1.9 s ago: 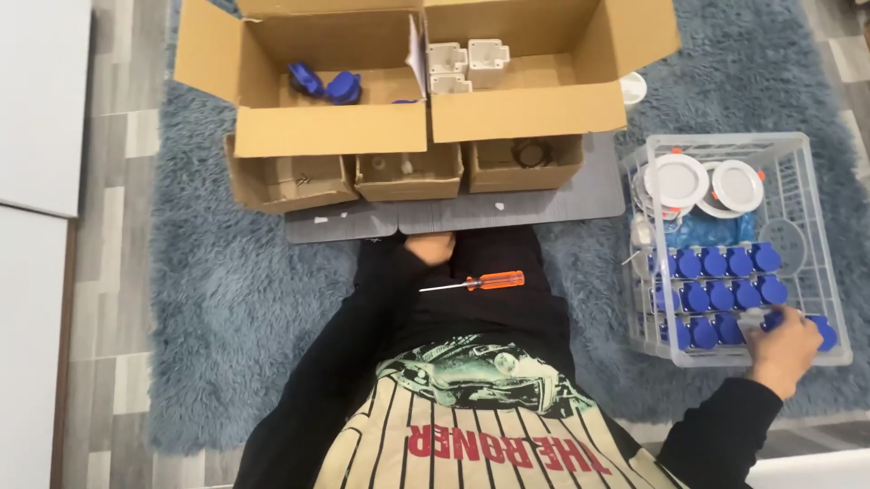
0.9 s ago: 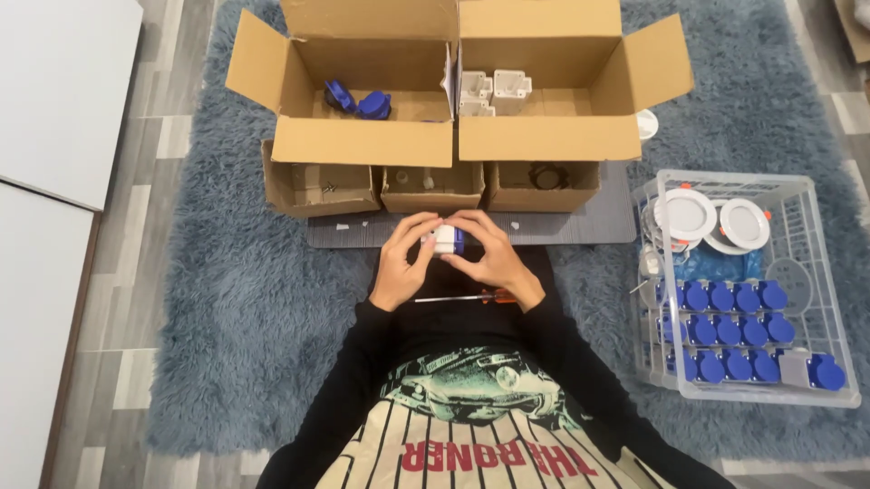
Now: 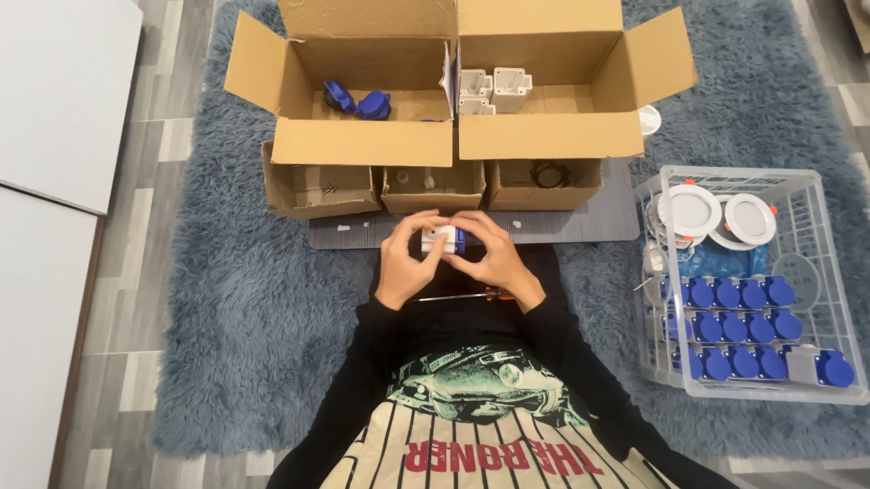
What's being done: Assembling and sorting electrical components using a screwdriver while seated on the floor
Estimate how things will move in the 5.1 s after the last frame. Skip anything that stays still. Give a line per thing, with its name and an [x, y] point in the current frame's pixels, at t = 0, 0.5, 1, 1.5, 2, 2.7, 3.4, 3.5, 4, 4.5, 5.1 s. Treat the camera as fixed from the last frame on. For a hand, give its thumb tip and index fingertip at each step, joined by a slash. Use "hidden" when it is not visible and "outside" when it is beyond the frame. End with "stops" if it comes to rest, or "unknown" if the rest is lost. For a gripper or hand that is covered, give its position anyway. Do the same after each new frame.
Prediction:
orange-handled screwdriver: [483, 295] [483, 295] [483, 295] [483, 295] [483, 295] [483, 295] [481, 293] [483, 293] [540, 280] [547, 264] [543, 263]
left hand: [449, 235]/[431, 235] [446, 233]/[430, 223] [428, 240]/[438, 223] [446, 235]/[440, 220] [446, 203]/[449, 195] [467, 251]/[461, 230] [462, 247]/[452, 221] stops
right hand: [446, 256]/[449, 223] [445, 257]/[447, 222] [446, 256]/[448, 222] [445, 256]/[448, 222] [444, 256]/[448, 222] [454, 259]/[457, 219] [504, 304]/[499, 288] [507, 304]/[502, 288] [578, 282]/[575, 271] [600, 267]/[594, 259] [595, 264]/[588, 257]

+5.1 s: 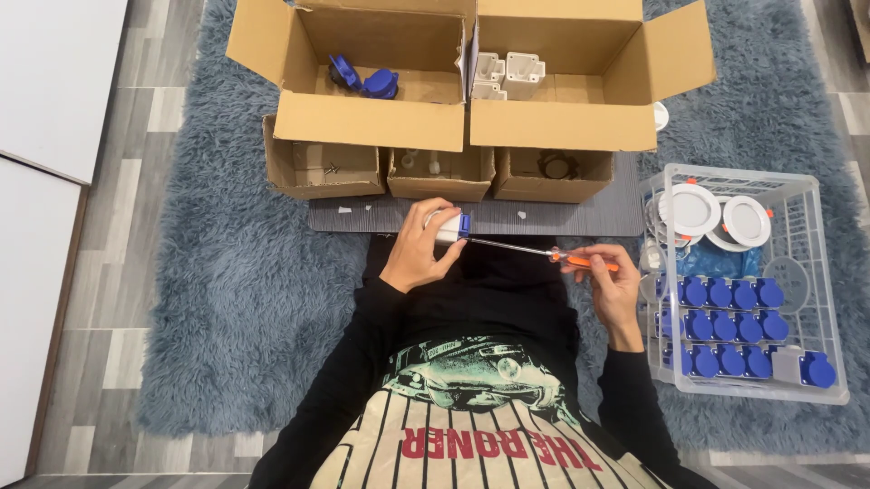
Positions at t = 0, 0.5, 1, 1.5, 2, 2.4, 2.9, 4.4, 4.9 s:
right hand: [598, 256]/[590, 249] [576, 264]/[577, 252] [573, 260]/[576, 247] [578, 252]/[581, 236] [580, 251]/[576, 240] [588, 246]/[571, 241] [586, 252]/[571, 243] [578, 260]/[583, 242] [588, 253]/[584, 242]

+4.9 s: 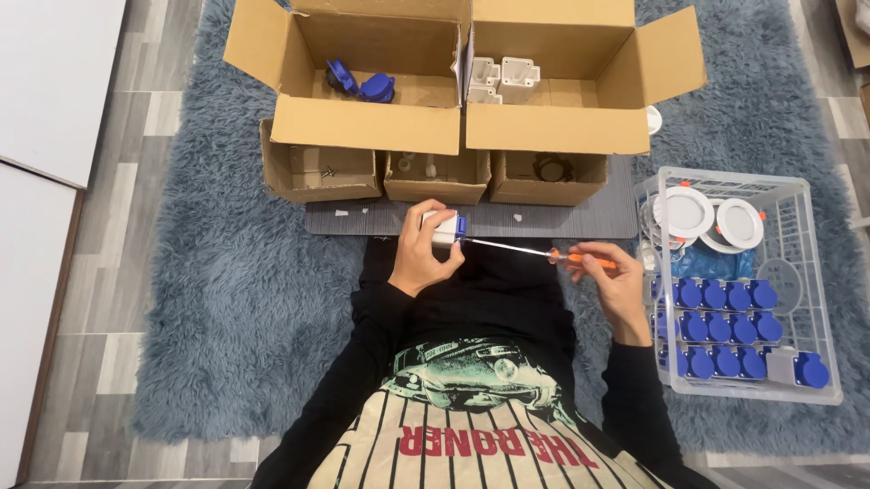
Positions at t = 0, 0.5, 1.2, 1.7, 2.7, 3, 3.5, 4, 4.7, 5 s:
left hand: [459, 243]/[453, 211] [458, 241]/[453, 210] [460, 237]/[464, 230] [357, 174]/[360, 167] [455, 245]/[458, 208] [454, 255]/[464, 230] [467, 256]/[463, 234] [465, 246]/[465, 235] stops
right hand: [584, 253]/[580, 243] [579, 263]/[580, 253] [586, 267]/[586, 256] [598, 265]/[597, 253] [611, 247]/[602, 240] [606, 249]/[597, 243] [601, 250]/[591, 245] [597, 250]/[588, 247] [584, 252]/[572, 244] [578, 254]/[576, 245]

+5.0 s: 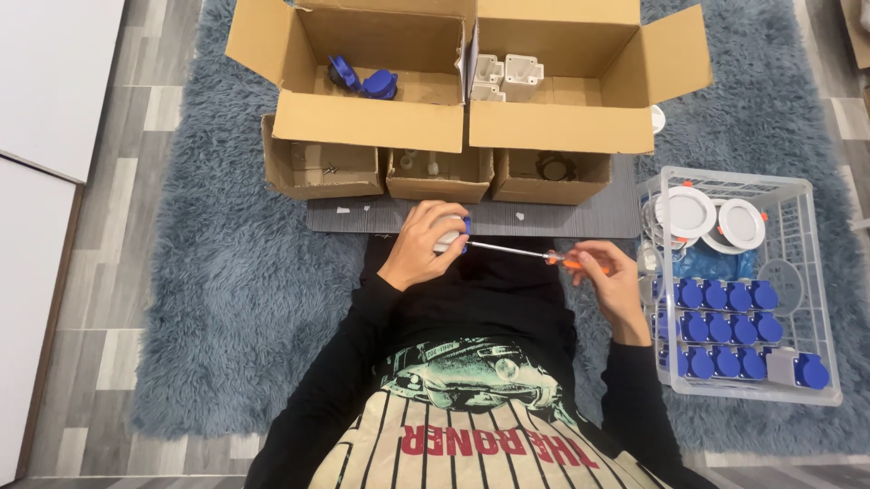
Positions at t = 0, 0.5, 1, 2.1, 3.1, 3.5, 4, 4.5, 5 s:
orange-handled screwdriver: [548, 257] [547, 260] [547, 260] [546, 258] [549, 257] [548, 256] [545, 263] [545, 269] [546, 275]
right hand: [581, 254]/[578, 244] [587, 252]/[575, 249] [588, 250]/[571, 249] [580, 262]/[576, 246] [575, 267]/[578, 253] [581, 257]/[578, 246] [575, 264]/[568, 258] [560, 274]/[558, 271] [582, 274]/[571, 274]

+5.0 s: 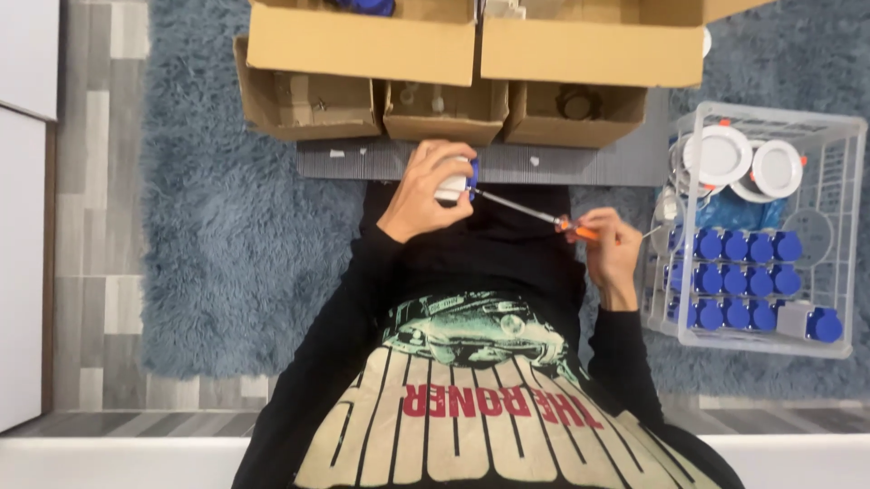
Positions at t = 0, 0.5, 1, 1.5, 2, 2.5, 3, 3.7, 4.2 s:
white socket box with blue cap: [457, 181] [455, 175] [456, 174] [485, 199] [483, 207] [481, 213] [480, 218] [440, 176] [443, 177]
orange-handled screwdriver: [556, 221] [561, 210] [567, 205] [587, 197] [597, 204] [597, 203] [597, 199] [574, 206] [564, 209]
left hand: [469, 195]/[473, 176] [472, 189]/[472, 172] [476, 174]/[483, 169] [350, 105]/[349, 105] [488, 238]/[489, 223] [480, 180]/[475, 170] [478, 238]/[484, 195] [446, 205]/[432, 148] [450, 203]/[458, 148]
right hand: [596, 222]/[583, 220] [603, 208]/[602, 202] [616, 206]/[608, 206] [624, 211]/[618, 203] [633, 214]/[624, 204] [635, 211]/[624, 204] [636, 212]/[625, 203] [624, 215]/[620, 201] [620, 214]/[618, 204]

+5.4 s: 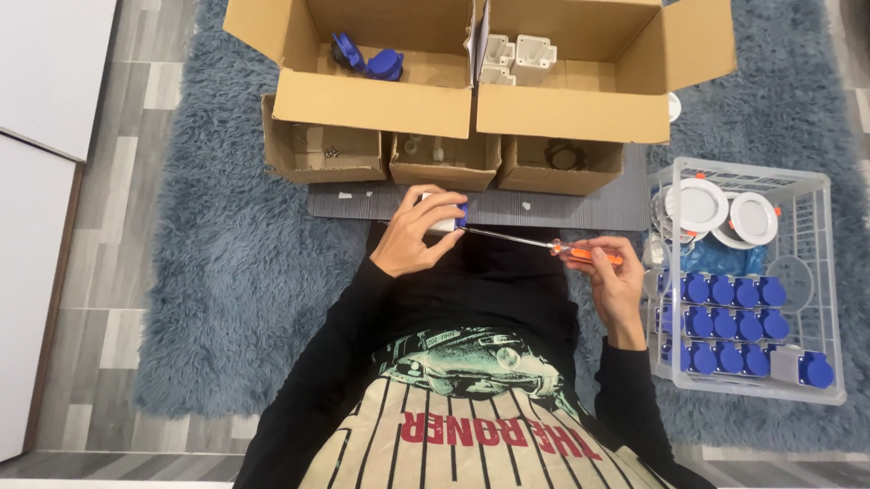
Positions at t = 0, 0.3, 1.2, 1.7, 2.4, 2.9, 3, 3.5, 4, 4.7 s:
right hand: [601, 248]/[596, 239] [596, 238]/[582, 236] [577, 249]/[576, 239] [571, 249]/[574, 236] [571, 254]/[572, 240] [570, 254]/[573, 240] [568, 257]/[574, 238] [577, 252]/[578, 239] [582, 262]/[582, 252] [592, 260]/[591, 251]

